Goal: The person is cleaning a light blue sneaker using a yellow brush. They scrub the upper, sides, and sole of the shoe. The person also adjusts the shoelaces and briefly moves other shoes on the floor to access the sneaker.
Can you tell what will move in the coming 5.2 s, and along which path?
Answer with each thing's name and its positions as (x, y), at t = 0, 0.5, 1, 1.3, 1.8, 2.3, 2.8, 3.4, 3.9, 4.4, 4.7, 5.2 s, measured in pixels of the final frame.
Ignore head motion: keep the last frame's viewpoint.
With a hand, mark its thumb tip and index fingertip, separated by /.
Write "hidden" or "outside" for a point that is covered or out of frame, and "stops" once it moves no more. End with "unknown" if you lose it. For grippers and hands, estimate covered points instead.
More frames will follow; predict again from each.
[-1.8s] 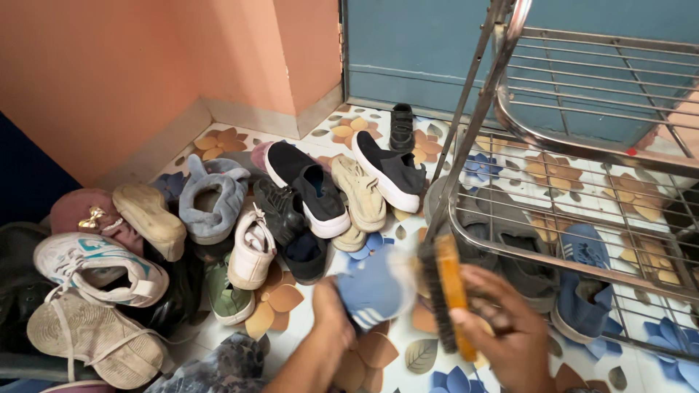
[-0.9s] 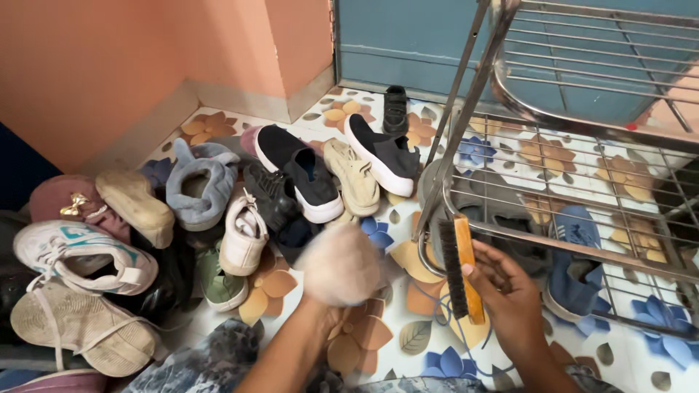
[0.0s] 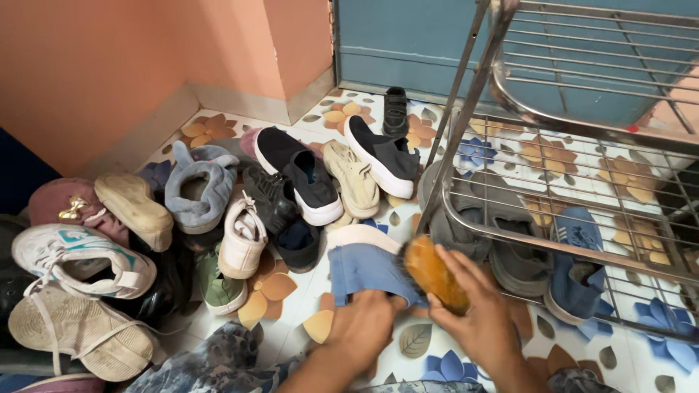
light blue sneaker with white stripes: (369, 269) (386, 276) (372, 272) (367, 262) (397, 254) (407, 257) (411, 305) (363, 252) (410, 308) (361, 250) (340, 236) (405, 273)
yellow shoe brush: (434, 275) (430, 276) (433, 313) (431, 301) (440, 288) (442, 289) (434, 276) (388, 310) (454, 264) (399, 296) (392, 297) (450, 264)
left hand: (387, 325)/(401, 308) (383, 344)/(400, 322) (378, 332)/(398, 301) (380, 315)/(396, 276) (401, 295)/(387, 259) (412, 349)/(408, 313) (410, 309)/(414, 285) (359, 269)/(359, 253) (401, 308)/(416, 291) (350, 260)/(358, 246) (339, 250)/(343, 234) (405, 304)/(410, 286)
right hand: (430, 303)/(444, 248) (430, 307)/(445, 248) (429, 324)/(437, 281) (431, 311)/(445, 270) (433, 295)/(457, 257) (439, 292)/(470, 257) (430, 295)/(437, 255) (392, 339)/(389, 299) (450, 276)/(458, 246) (392, 327)/(398, 288) (387, 330)/(392, 292) (442, 286)/(455, 252)

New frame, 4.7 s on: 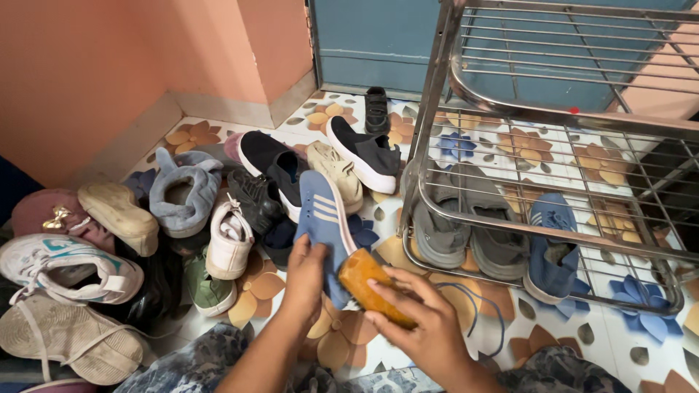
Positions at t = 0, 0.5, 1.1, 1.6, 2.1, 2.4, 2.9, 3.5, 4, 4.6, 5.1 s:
light blue sneaker with white stripes: (325, 234) (389, 266) (367, 246) (379, 259) (382, 273) (384, 279) (382, 269) (400, 293) (381, 266) (350, 241) (365, 257)
yellow shoe brush: (375, 288) (430, 254) (412, 267) (434, 252) (410, 271) (414, 271) (446, 251) (400, 272) (449, 245) (383, 305) (406, 279)
left hand: (325, 247)/(329, 232) (390, 296)/(394, 278) (365, 321)/(368, 309) (381, 316)/(380, 311) (390, 333)/(387, 320) (391, 337)/(388, 320) (391, 333)/(380, 314) (396, 348)/(393, 335) (384, 315)/(370, 299) (356, 276)/(352, 251) (363, 262)/(369, 262)
right hand: (371, 320)/(374, 283) (423, 276)/(434, 242) (405, 291)/(413, 256) (426, 274)/(438, 242) (402, 293)/(412, 263) (406, 296)/(411, 267) (440, 272)/(449, 246) (397, 294)/(398, 269) (440, 263)/(455, 236) (379, 318)/(393, 267) (405, 293)/(412, 255)

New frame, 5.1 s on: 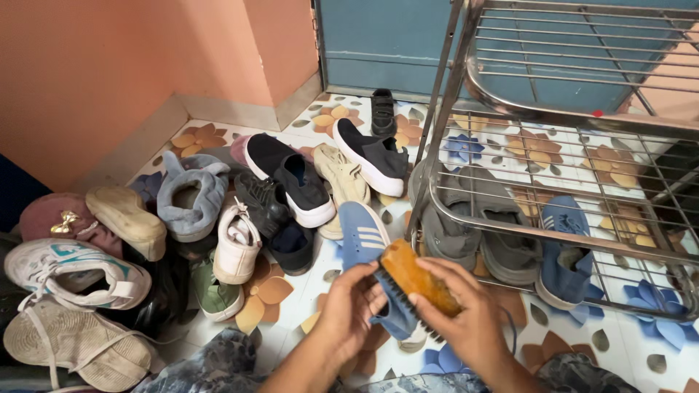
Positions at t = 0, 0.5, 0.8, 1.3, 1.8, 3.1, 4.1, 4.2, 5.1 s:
light blue sneaker with white stripes: (371, 262) (418, 303) (403, 299) (358, 285) (367, 307) (421, 273) (375, 298) (377, 301) (366, 289)
yellow shoe brush: (415, 285) (434, 275) (428, 276) (410, 283) (400, 295) (469, 252) (426, 268) (444, 271) (430, 276)
left hand: (370, 267)/(376, 267) (431, 346)/(429, 303) (419, 338)/(395, 273) (359, 283)/(358, 265) (356, 279)/(383, 277) (410, 252)/(447, 258) (371, 274)/(383, 296) (370, 278)/(378, 303) (340, 260)/(350, 268)
right hand: (414, 299)/(420, 260) (441, 269)/(439, 251) (435, 270)/(433, 253) (407, 309)/(412, 274) (398, 323)/(405, 284) (472, 252)/(480, 206) (426, 277)/(433, 245) (434, 266)/(444, 238) (440, 270)/(442, 254)

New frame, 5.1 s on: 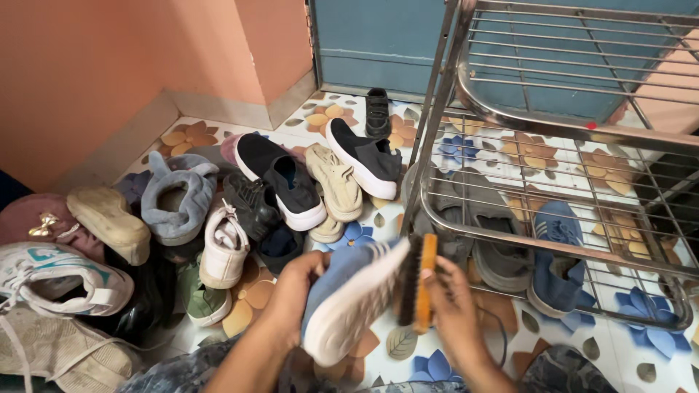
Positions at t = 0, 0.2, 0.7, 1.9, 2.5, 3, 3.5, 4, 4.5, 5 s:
light blue sneaker with white stripes: (352, 297) (327, 289) (358, 287) (369, 300) (383, 325) (394, 329) (368, 279) (332, 256) (345, 275) (344, 280)
yellow shoe brush: (419, 283) (358, 324) (390, 293) (389, 283) (410, 302) (411, 298) (408, 285) (399, 294) (371, 307) (393, 293)
left hand: (326, 267)/(336, 275) (313, 261)/(340, 268) (358, 253)/(366, 257) (360, 275)/(377, 273) (375, 374)/(383, 301) (381, 369)/(394, 314) (371, 304)/(366, 262) (290, 243)/(305, 235) (324, 258)/(343, 260) (322, 259)/(335, 261)
right hand: (428, 277)/(432, 259) (358, 345)/(377, 293) (393, 301)/(407, 256) (393, 313)/(402, 254) (424, 329)/(410, 270) (425, 319)/(409, 278) (414, 316)/(414, 258) (391, 311)/(406, 266) (364, 334)/(385, 277) (383, 321)/(405, 271)

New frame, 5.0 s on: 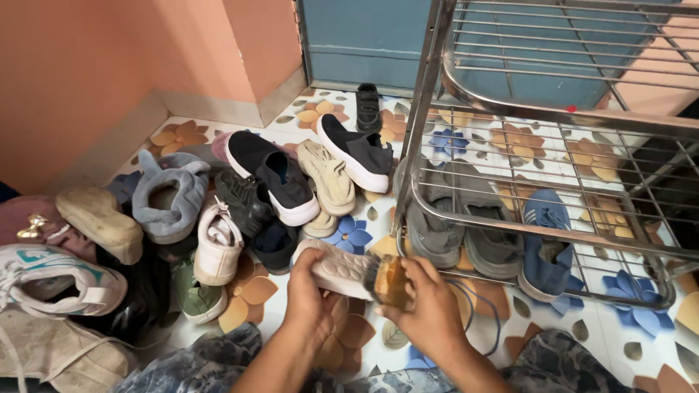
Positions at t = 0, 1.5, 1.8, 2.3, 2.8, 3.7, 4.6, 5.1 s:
light blue sneaker with white stripes: (339, 271) (364, 274) (355, 271) (377, 303) (366, 303) (367, 303) (394, 282) (392, 280)
yellow shoe brush: (388, 282) (404, 288) (382, 283) (420, 267) (403, 289) (432, 332) stops
left hand: (317, 251)/(330, 253) (348, 264)/(356, 263) (357, 273)/(362, 275) (357, 367)/(387, 335) (355, 356)/(355, 352) (333, 318)/(334, 312) (351, 319)/(356, 287) (347, 324)/(356, 265)
right hand: (378, 310)/(399, 260) (400, 292)/(423, 242) (390, 291)/(406, 244) (427, 259)/(425, 237) (404, 287)/(412, 256) (385, 355)/(365, 326) (385, 324)/(374, 315) (412, 307)/(438, 286)

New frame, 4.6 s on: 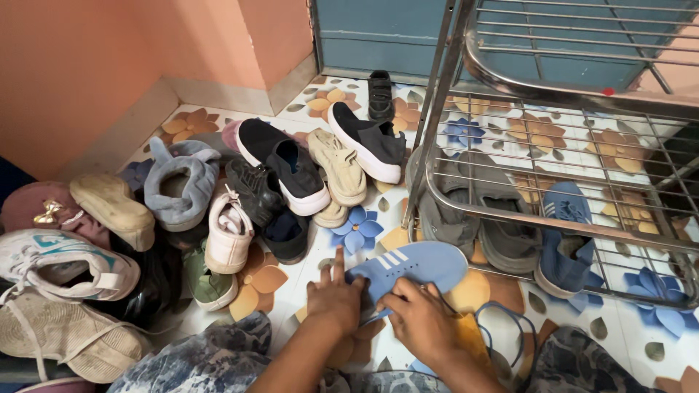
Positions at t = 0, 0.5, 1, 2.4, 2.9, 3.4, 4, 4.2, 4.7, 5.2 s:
light blue sneaker with white stripes: (404, 275) (403, 273) (403, 276) (389, 295) (389, 295) (387, 297) (393, 304) (384, 305) (371, 224) (390, 253)
yellow shoe brush: (471, 341) (471, 341) (462, 326) (436, 275) (398, 294) (404, 288) (439, 271) (440, 283) hidden (534, 299)
left hand: (360, 311)/(366, 279) (356, 315)/(366, 256) (369, 323)/(359, 261) (362, 335)/(352, 275) (363, 336)/(353, 276) (365, 334)/(355, 277) (377, 341)/(359, 286) (375, 335)/(357, 290) (358, 263)/(350, 246) (382, 306)/(395, 293)
right hand: (395, 317)/(384, 308) (422, 300)/(449, 280) (441, 329)/(471, 306) (424, 295)/(436, 260) (396, 315)/(406, 276) (405, 302)/(425, 271) (438, 294)/(463, 266) (429, 288)/(441, 268) (386, 309)/(406, 275) (435, 266)/(438, 237)

